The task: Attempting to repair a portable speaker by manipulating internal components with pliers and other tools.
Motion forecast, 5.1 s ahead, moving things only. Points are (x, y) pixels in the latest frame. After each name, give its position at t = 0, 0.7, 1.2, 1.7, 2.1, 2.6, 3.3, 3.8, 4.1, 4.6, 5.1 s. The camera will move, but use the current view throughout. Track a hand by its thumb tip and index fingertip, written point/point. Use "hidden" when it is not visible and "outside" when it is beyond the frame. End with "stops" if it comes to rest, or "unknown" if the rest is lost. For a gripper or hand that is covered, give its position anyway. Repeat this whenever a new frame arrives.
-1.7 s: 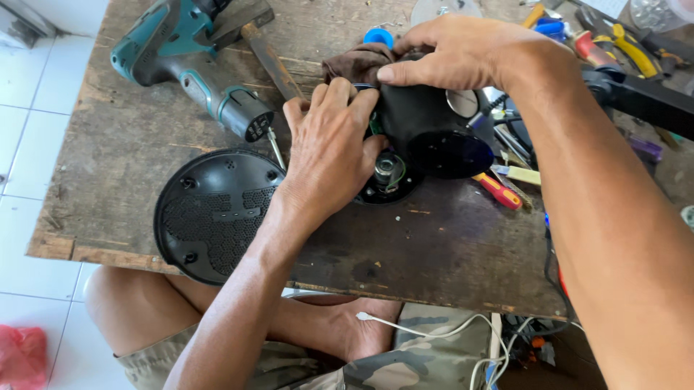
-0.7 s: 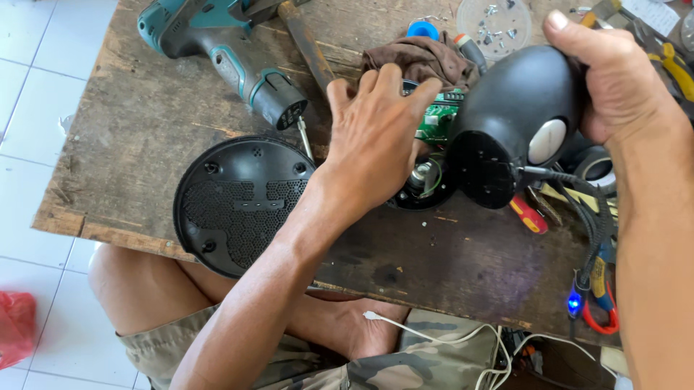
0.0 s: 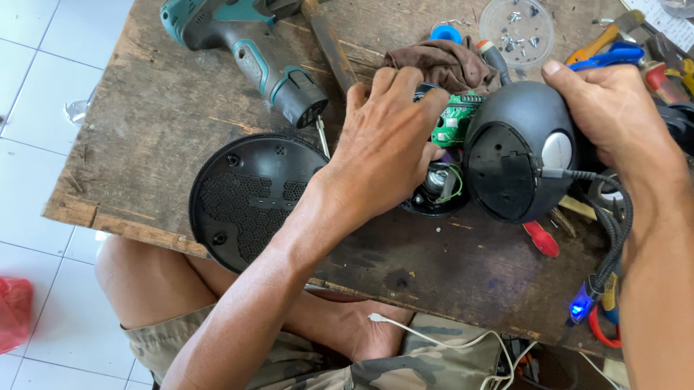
black domed speaker shell: (520, 149) (524, 164) stops
black charging cable with blue-lit USB meter: (583, 302) (583, 302) (583, 302) (581, 308) (602, 320) (587, 298) (573, 299) (573, 299) (555, 297) outside (679, 59)
left hand: (435, 158)/(429, 126) (451, 140)/(456, 117) (447, 139)/(454, 123) (479, 195)/(494, 126) (504, 250)/(525, 136) (487, 234)/(509, 129) (476, 252)/(487, 153) (513, 236)/(517, 126) (511, 240)/(523, 136) (505, 232)/(535, 144) (506, 233)/(534, 146)
right hand: (547, 72)/(558, 114) (565, 97)/(580, 146) (569, 113)/(577, 149) (650, 179)/(642, 174) (569, 192)/(571, 169) (554, 175)/(550, 168) (613, 187)/(638, 140) (631, 210)/(653, 179) (525, 357)/(551, 354) outside (684, 162)/(687, 120)

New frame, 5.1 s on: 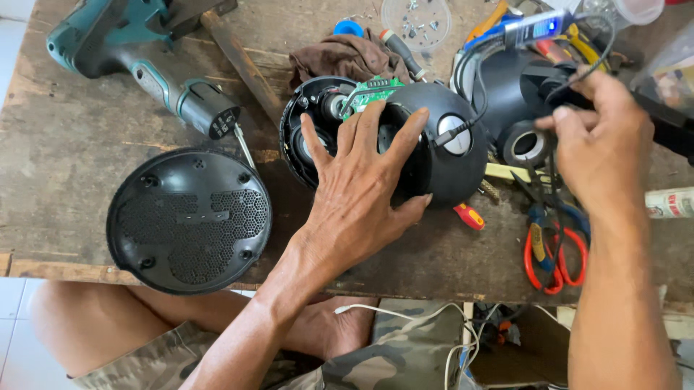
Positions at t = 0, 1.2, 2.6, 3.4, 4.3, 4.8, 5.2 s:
black charging cable with blue-lit USB meter: (537, 28) (557, 60) (537, 54) (537, 56) (565, 67) (563, 71) (561, 71)
left hand: (424, 209)/(424, 123) (423, 212)/(423, 124) (431, 211)/(402, 118) (424, 215)/(398, 132) (431, 212)/(416, 109) stops
right hand: (566, 118)/(564, 81) (456, 141)/(457, 150) (455, 135)/(465, 167) (490, 159)/(509, 140) (473, 145)/(476, 133) (462, 145)/(455, 138) (461, 144)/(450, 141)

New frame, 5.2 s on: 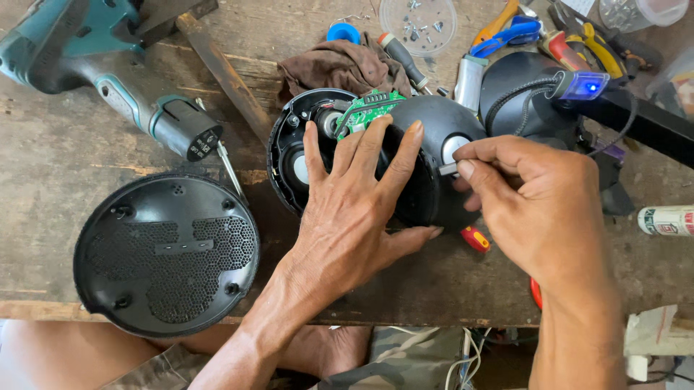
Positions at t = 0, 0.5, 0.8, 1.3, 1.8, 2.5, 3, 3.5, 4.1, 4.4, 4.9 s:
black charging cable with blue-lit USB meter: (580, 86) (576, 80) (576, 80) (576, 80) (576, 80) (576, 80) (585, 79) (575, 80) (593, 85) (590, 87) (609, 124)
white USB charger with white cord: (586, 383) (586, 383) (586, 383) (586, 383) (602, 383) (615, 382) (601, 383) hidden hidden hidden hidden
left hand: (431, 242)/(418, 135) (426, 244)/(409, 138) (370, 322)/(361, 283) (346, 338)/(345, 302) (328, 389)/(332, 355) outside/(273, 373) (240, 373)/(234, 343) (234, 366)/(224, 324) (249, 365)/(245, 332) (266, 373)/(266, 340) outside/(478, 378)
right hand: (468, 170)/(456, 166) (521, 193)/(523, 179) (504, 255)/(506, 244) (491, 260)/(492, 251) outside/(610, 378) (593, 389)/(585, 381) outside outside/(614, 383) (627, 389)/(638, 383) (634, 383)/(641, 379) outside/(526, 371)

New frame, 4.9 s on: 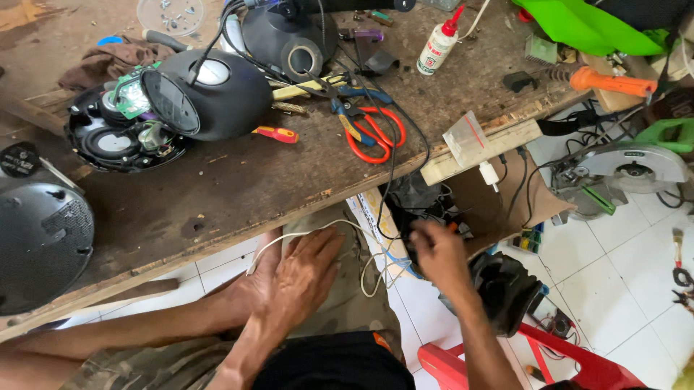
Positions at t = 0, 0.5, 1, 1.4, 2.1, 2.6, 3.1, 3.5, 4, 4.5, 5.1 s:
white USB charger with white cord: hidden hidden hidden hidden (337, 360) (231, 315) (187, 259) (169, 285) (303, 277) (466, 207) (446, 194)
left hand: (338, 271)/(344, 242) (343, 283)/(347, 248) (344, 294)/(351, 258) (298, 275)/(295, 239) (399, 289)/(410, 301) outside/(298, 378) (203, 343)/(236, 279) (243, 281)/(235, 245) (306, 282)/(307, 249) (237, 282)/(217, 236) (202, 274)/(181, 234)
right hand: (416, 241)/(412, 230) (427, 236)/(425, 236) (408, 217)/(409, 229) (421, 214)/(406, 214) unknown

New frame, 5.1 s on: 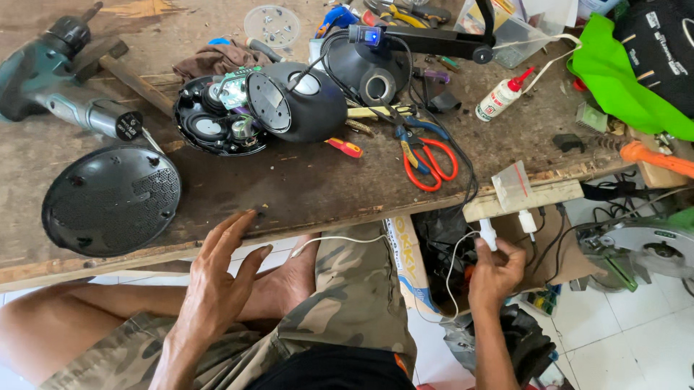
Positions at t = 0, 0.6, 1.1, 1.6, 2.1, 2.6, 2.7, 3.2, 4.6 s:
black charging cable with blue-lit USB meter: (365, 35) (365, 35) (365, 35) (359, 36) (361, 37) (361, 37) (361, 36) (366, 36) (379, 44)
white USB charger with white cord: (488, 233) (486, 229) (445, 201) hidden hidden hidden hidden hidden hidden
left hand: (265, 258)/(255, 218) (250, 222)/(242, 192) (279, 145)/(246, 95) (306, 147)/(249, 59) (304, 140)/(244, 61) (304, 144)/(256, 71) (304, 144)/(258, 74) (302, 148)/(262, 80) (295, 164)/(272, 91)
right hand: (483, 247)/(497, 248) (498, 241)/(518, 238) (365, 135)/(364, 127) (305, 88)/(307, 94) (306, 90)/(307, 97) (310, 88)/(310, 91) (311, 87)/(311, 91) (312, 95)/(313, 102) (306, 112)/(308, 109)

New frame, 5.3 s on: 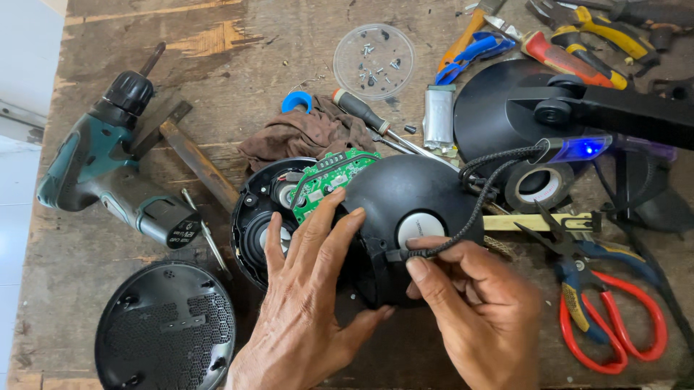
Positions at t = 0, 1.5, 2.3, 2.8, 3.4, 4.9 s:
black charging cable with blue-lit USB meter: (577, 148) (580, 150) (576, 156) (576, 153) (600, 138) (600, 138)
pale yellow utility knife: (536, 222) (536, 222) (536, 222) (536, 222) (536, 222) (619, 236)
left hand: (387, 319)/(365, 225) (385, 314)/(372, 239) (385, 317)/(372, 240) (385, 317)/(373, 238) (381, 315)/(370, 225) (394, 312)/(368, 217)
right hand: (418, 271)/(417, 262) (433, 269)/(430, 259) (416, 265)/(413, 259) (411, 265)/(411, 259) (527, 277)/(548, 248) outside/(683, 318)

